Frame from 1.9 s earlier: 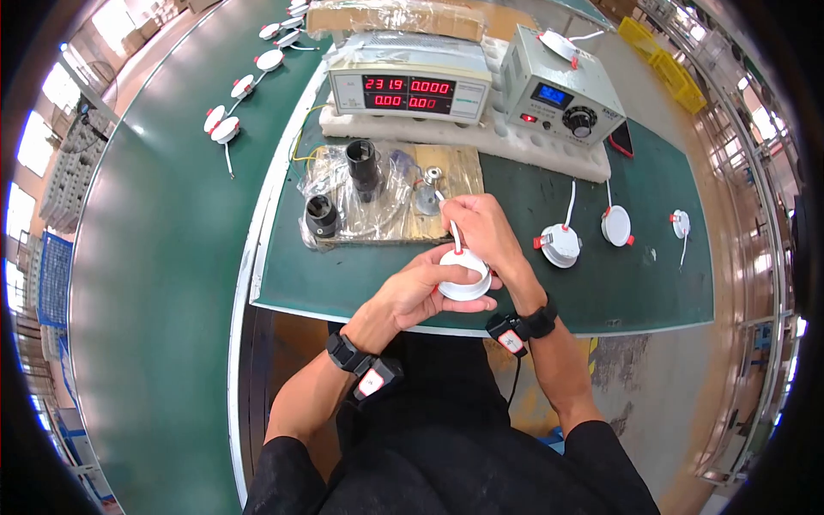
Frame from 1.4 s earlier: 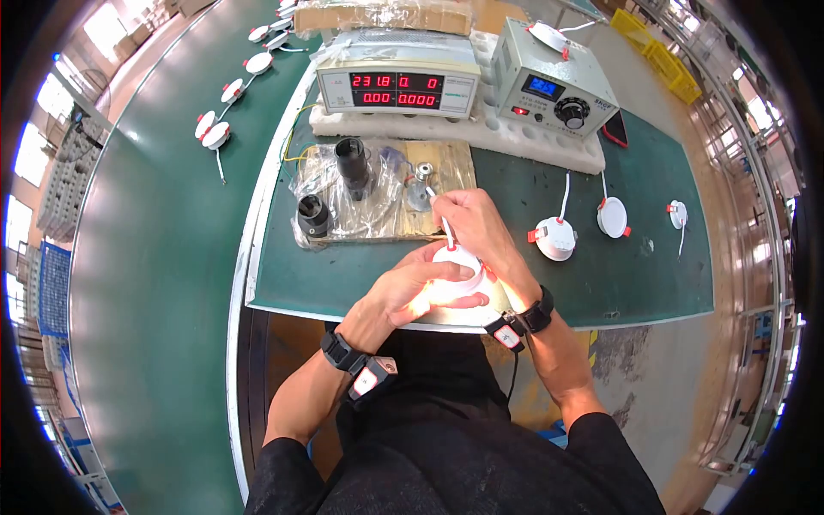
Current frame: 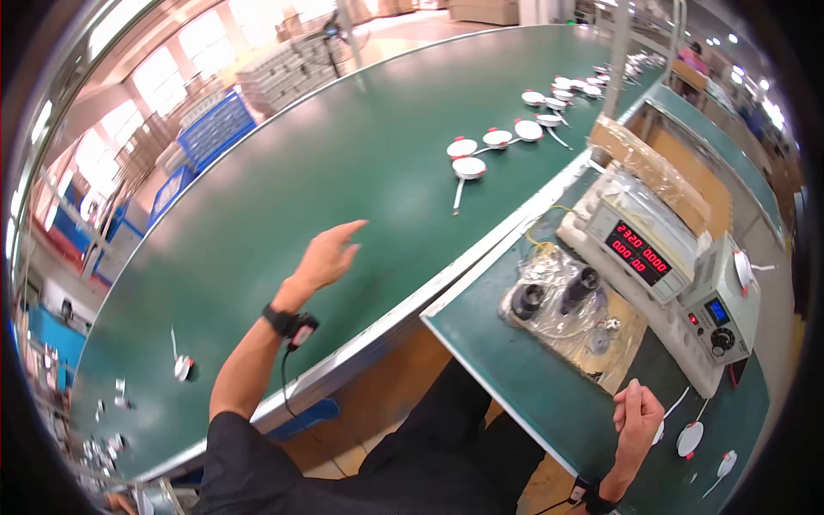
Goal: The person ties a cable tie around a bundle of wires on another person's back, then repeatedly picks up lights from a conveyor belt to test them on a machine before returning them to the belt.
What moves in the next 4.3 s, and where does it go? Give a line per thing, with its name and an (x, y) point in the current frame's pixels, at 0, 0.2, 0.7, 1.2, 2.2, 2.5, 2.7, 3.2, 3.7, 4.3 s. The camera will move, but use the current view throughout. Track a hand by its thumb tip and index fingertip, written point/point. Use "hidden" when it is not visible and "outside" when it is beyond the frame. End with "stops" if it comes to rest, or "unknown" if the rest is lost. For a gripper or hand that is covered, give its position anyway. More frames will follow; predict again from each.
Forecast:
white round downlight with red clips: (469, 167) (469, 167) (355, 241) (503, 458) (549, 462) (551, 462) (550, 462) (579, 421) (592, 410) (594, 411)
left hand: (354, 250)/(360, 224) (442, 217)/(465, 201) (397, 246)/(404, 243) (514, 398)/(517, 388) (560, 390)/(564, 387) (573, 391)/(583, 377) (578, 383)/(594, 382) (574, 429)/(588, 398) (595, 420)/(603, 399) (600, 416)/(609, 399)
right hand: (634, 383)/(618, 402) (633, 398)/(614, 417) (606, 414)/(589, 423) (515, 424)/(526, 403) (561, 413)/(554, 427) (563, 411)/(554, 426) (566, 410)/(554, 419) (609, 363)/(593, 372) (606, 353)/(596, 373) (608, 353)/(598, 373)

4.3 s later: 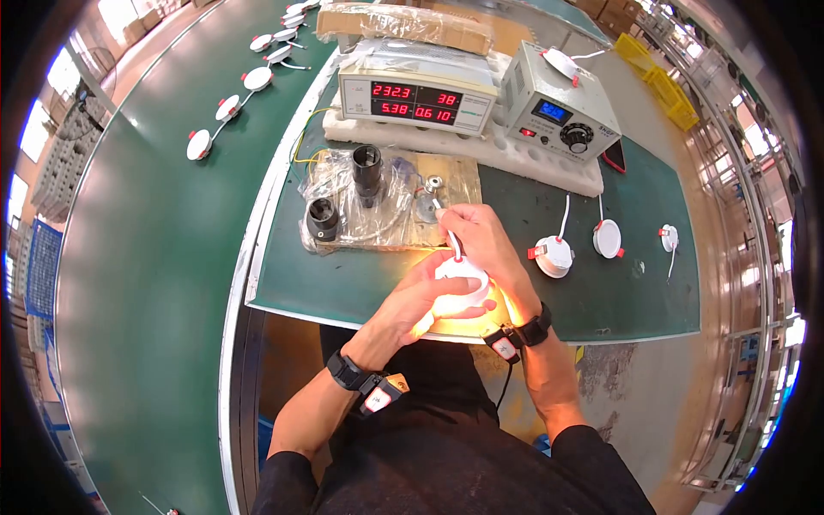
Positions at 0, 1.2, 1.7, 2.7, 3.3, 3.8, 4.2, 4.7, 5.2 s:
white round downlight with red clips: (460, 286) (463, 284) (464, 285) outside stops
white round downlight with red clips: (198, 144) (198, 144) (198, 144) (198, 144) (191, 155) (306, 334) (464, 370) (475, 369) (469, 362)
left hand: (477, 283)/(479, 258) (478, 283)/(481, 262) (478, 284)/(482, 263) (161, 447)/(152, 449) (207, 163)/(192, 147) (276, 318)/(298, 305) (405, 327)/(415, 313) (405, 269)/(436, 285) (425, 279)/(433, 255)
right hand: (443, 215)/(449, 240) (443, 215)/(447, 240) (444, 216)/(447, 241) (456, 210)/(456, 234) (493, 225)/(487, 248) (393, 278)/(379, 251) (453, 314)/(432, 322) (447, 326)/(439, 325) (450, 303)/(444, 318)

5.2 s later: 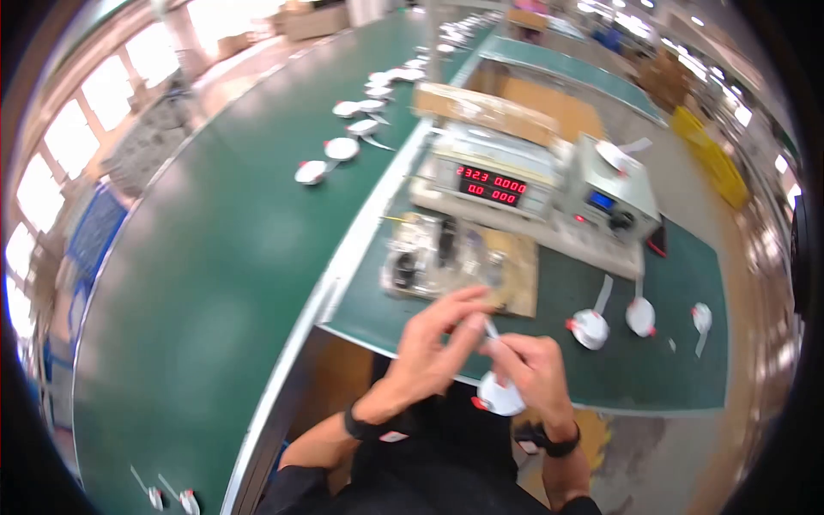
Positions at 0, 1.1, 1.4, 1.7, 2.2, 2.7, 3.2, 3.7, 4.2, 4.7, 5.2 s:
white round downlight with red clips: (502, 393) (497, 367) (505, 347) (505, 339) (504, 338) (504, 339) (503, 340) (504, 340) (504, 340) (503, 337) (295, 354)
left hand: (481, 321)/(490, 304) (502, 366)/(514, 343) (511, 350)/(520, 330) (514, 340)/(522, 319) (512, 336)/(522, 319) (514, 337)/(523, 322) (515, 338)/(525, 322) (510, 333)/(524, 323) (513, 339)/(524, 324) (506, 315)/(522, 326) (286, 343)/(294, 344)
right hand: (496, 344)/(489, 357) (504, 294)/(495, 312) (501, 281)/(504, 306) stops

